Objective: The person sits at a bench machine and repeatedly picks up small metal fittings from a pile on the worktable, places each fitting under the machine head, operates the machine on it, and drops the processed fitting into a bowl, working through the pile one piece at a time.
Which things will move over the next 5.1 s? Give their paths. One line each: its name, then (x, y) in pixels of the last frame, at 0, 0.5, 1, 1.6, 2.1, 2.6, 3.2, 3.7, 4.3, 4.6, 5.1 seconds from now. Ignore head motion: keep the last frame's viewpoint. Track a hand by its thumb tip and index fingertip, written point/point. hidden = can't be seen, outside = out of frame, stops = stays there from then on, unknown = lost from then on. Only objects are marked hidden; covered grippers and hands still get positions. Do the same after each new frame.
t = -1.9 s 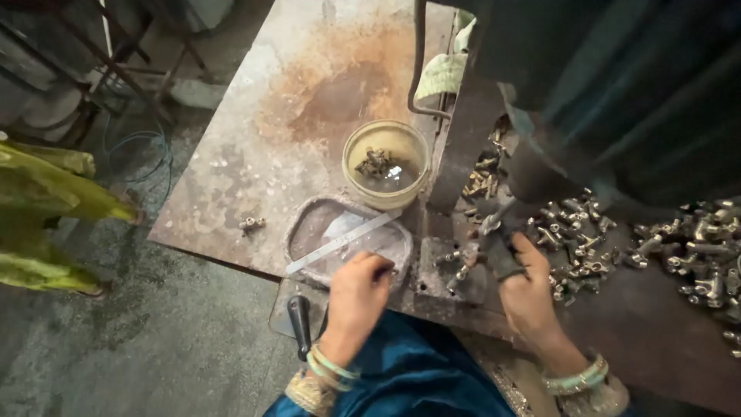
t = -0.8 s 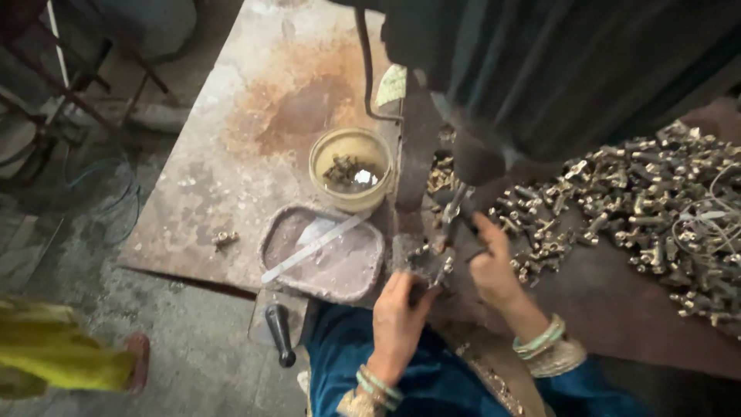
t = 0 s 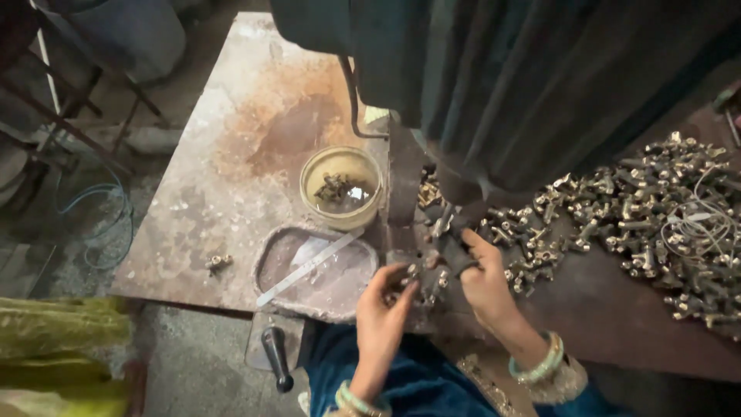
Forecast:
dark-handled pliers: (452, 247) (454, 249) (450, 260) (450, 272) (455, 248) (443, 257) (442, 234) (442, 218) (459, 241) (457, 232) (457, 228)
small brass fitting: (441, 226) (442, 228) (435, 246) (355, 190) hidden hidden hidden hidden hidden hidden hidden
small brass fitting: (439, 285) (439, 285) (439, 285) (427, 262) (447, 222) (441, 234) (445, 211) (440, 207) (456, 236) (455, 226) (454, 224)
small brass fitting: hidden hidden hidden hidden hidden hidden hidden hidden (469, 303) (477, 289) (484, 275)
left hand: (416, 290)/(408, 271) (410, 304)/(399, 284) (423, 287)/(434, 259) (366, 214)/(357, 190) (442, 243)/(435, 219) (441, 257)/(430, 230) (483, 298)/(489, 276) (467, 282)/(474, 278) (450, 318)/(474, 291) (455, 325)/(478, 292) (450, 315)/(473, 286)
right hand: (457, 264)/(436, 239) (459, 262)/(434, 240) (455, 270)/(442, 242) (477, 308)/(445, 279) (448, 250)/(439, 229) (458, 271)/(454, 245) (459, 256)/(459, 225) (450, 243)/(445, 213) (457, 238)/(444, 225) stops

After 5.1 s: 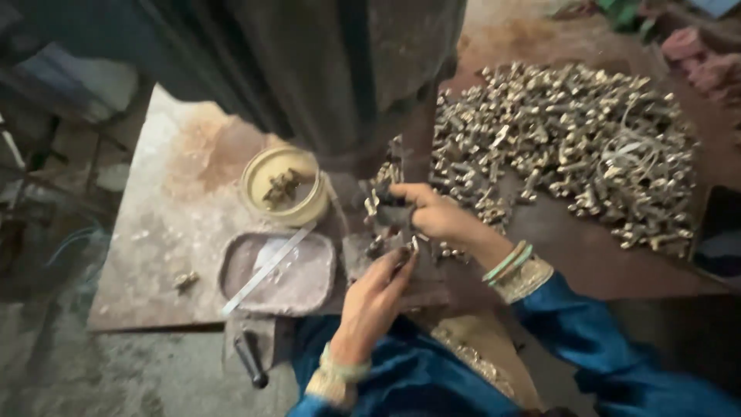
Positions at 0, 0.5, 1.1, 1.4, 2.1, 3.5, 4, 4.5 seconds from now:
dark-handled pliers: (391, 210) (392, 215) (392, 222) (394, 225) (399, 224) (384, 230) (387, 226) (391, 228)
small brass fitting: (412, 247) hidden hidden hidden (379, 267) stops
left hand: (393, 291)/(406, 259) (412, 266)/(411, 251) (424, 259)/(419, 252) (423, 260)/(423, 255) (297, 293)/(297, 284) (367, 295)/(358, 291) (348, 276)/(343, 261) (354, 268)/(345, 251)
right hand: (387, 218)/(376, 207) (386, 225)/(370, 213) (384, 232)/(366, 215) (389, 234)/(374, 222) (407, 236)/(397, 208) (388, 240)/(367, 218) (389, 239)/(369, 221) (393, 240)/(381, 217)

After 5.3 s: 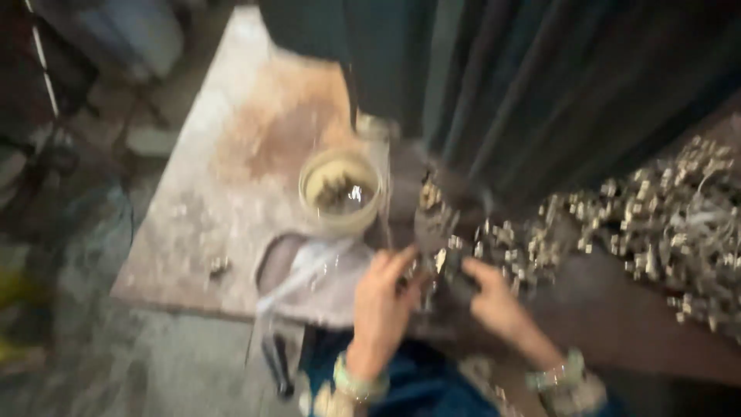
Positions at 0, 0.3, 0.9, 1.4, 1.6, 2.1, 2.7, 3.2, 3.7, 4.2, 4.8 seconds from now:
dark-handled pliers: (461, 276) (447, 275) (459, 256) (446, 253) (462, 249) (458, 256) (468, 239) (454, 249) (461, 256) (449, 252) (450, 254)
small brass fitting: (440, 259) (367, 211) hidden hidden hidden hidden hidden hidden hidden hidden hidden
small brass fitting: (422, 274) (418, 269) (451, 231) (428, 238) (438, 238) (435, 252) (446, 228) (442, 228) (445, 233) (434, 233) (437, 235)
small brass fitting: hidden hidden hidden hidden hidden (485, 312) (445, 311) (412, 310) stops
left hand: (420, 287)/(417, 261) (376, 226)/(366, 204) (449, 247)/(444, 224) (493, 287)/(491, 274) (487, 306)/(487, 299) (449, 324)/(465, 296) (474, 282)/(469, 274) (349, 300)/(350, 287) (350, 293)/(352, 285) (391, 323)/(388, 312) (416, 311)/(404, 302)
right hand: (457, 291)/(443, 261) (475, 308)/(445, 281) (456, 256)/(450, 232) (462, 266)/(460, 235) (468, 265)/(445, 235) (468, 254)/(443, 234) (460, 249)/(440, 233) (463, 259)/(458, 233) (454, 259)/(441, 240) (447, 262)/(430, 234) (451, 262)/(433, 237)

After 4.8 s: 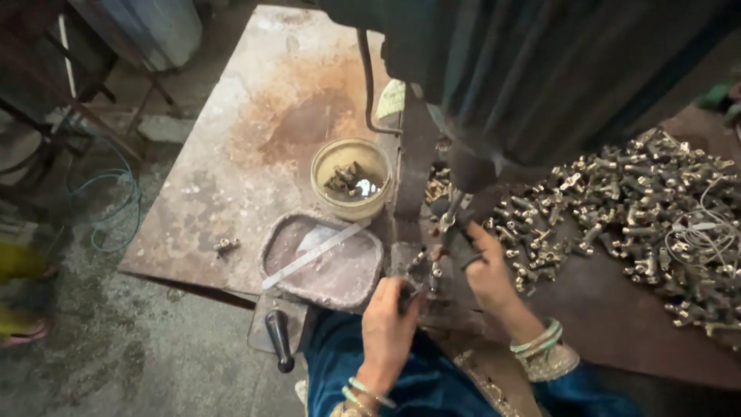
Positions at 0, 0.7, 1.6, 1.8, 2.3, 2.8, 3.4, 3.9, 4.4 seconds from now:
dark-handled pliers: (457, 241) (457, 244) (459, 287) (456, 287) (451, 271) (477, 243) (474, 225) (480, 221) (480, 227)
small brass fitting: (447, 221) (447, 222) (439, 276) (436, 273) hidden hidden hidden hidden hidden
small brass fitting: (435, 273) (435, 273) (435, 273) (437, 267) (439, 252) (500, 199) (520, 200) (540, 202) (538, 211)
small brass fitting: hidden hidden hidden hidden hidden hidden hidden (467, 296) (485, 270)
left hand: (422, 293)/(411, 285) (416, 274)/(408, 256) (419, 273)/(430, 248) (415, 273)/(414, 259) (407, 245)/(409, 224) (448, 252)/(449, 227) (512, 264)/(501, 263) (471, 303)/(470, 289) (481, 287)/(485, 265)
right hand: (458, 249)/(442, 224) (459, 248)/(445, 224) (458, 283)/(455, 257) (460, 294)/(445, 267) (467, 281)/(452, 256) (466, 244)/(458, 225) (468, 228)/(451, 220) stops

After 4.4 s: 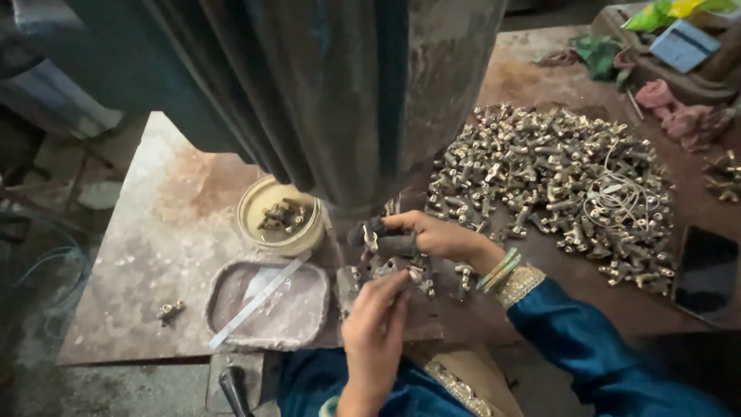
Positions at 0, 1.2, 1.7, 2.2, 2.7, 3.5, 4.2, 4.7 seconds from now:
dark-handled pliers: (394, 240) (391, 234) (394, 235) (389, 252) (394, 249) (394, 256) (390, 251) (396, 249)
small brass fitting: (370, 239) (372, 242) (353, 255) (312, 278) (273, 290) (209, 265) (254, 265) (303, 256)
small brass fitting: (415, 277) hidden (371, 296) stops
left hand: (403, 298)/(405, 275) (416, 274)/(410, 265) (432, 308)/(432, 285) (422, 322)/(414, 296) (441, 347)/(447, 314) (301, 303)/(302, 295) (348, 331)/(344, 322) (357, 286)/(341, 280)
right hand: (382, 246)/(365, 242) (387, 243)/(366, 232) (385, 250)/(365, 238) (379, 261)/(361, 238) (386, 258)/(369, 242) (393, 270)/(376, 247) (391, 262)/(375, 238) (404, 264)/(393, 234)

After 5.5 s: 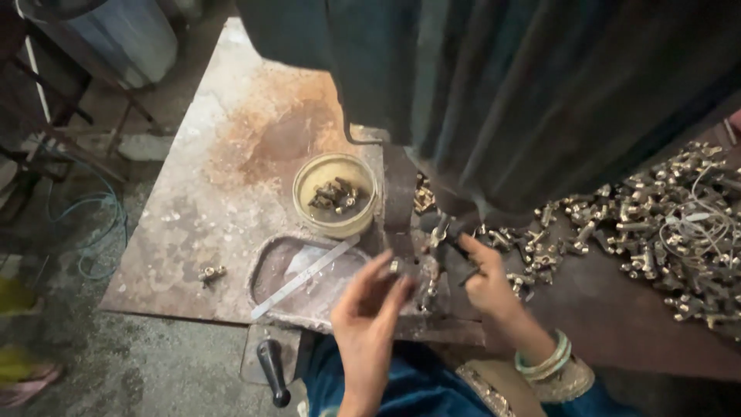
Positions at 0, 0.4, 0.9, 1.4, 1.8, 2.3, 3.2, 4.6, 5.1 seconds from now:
dark-handled pliers: (455, 255) (452, 268) (437, 275) (462, 253) (443, 246) (445, 241) (456, 231) (459, 250) (451, 251)
small brass fitting: (439, 234) (433, 254) (338, 188) hidden hidden hidden hidden hidden hidden
small brass fitting: (431, 290) (424, 281) (415, 271) (448, 232) (431, 225) (435, 217) (430, 222) (441, 230) (437, 230)
small brass fitting: hidden hidden hidden hidden hidden hidden (464, 308) (427, 283) (427, 283)
left hand: (403, 284)/(388, 253) (403, 284)/(413, 261) (354, 227)/(349, 197) (444, 248)/(437, 221) (438, 252)/(429, 227) (434, 241)/(428, 217) (470, 320)/(470, 298) (368, 302)/(371, 290) (348, 284)/(350, 275)
right hand: (451, 260)/(434, 235) (457, 289)/(452, 258) (457, 302)/(431, 279) (459, 252)/(452, 228) (453, 266)/(443, 232) (447, 254)/(441, 224) (449, 234)/(429, 220) (454, 254)/(441, 232) (456, 267)/(439, 234)

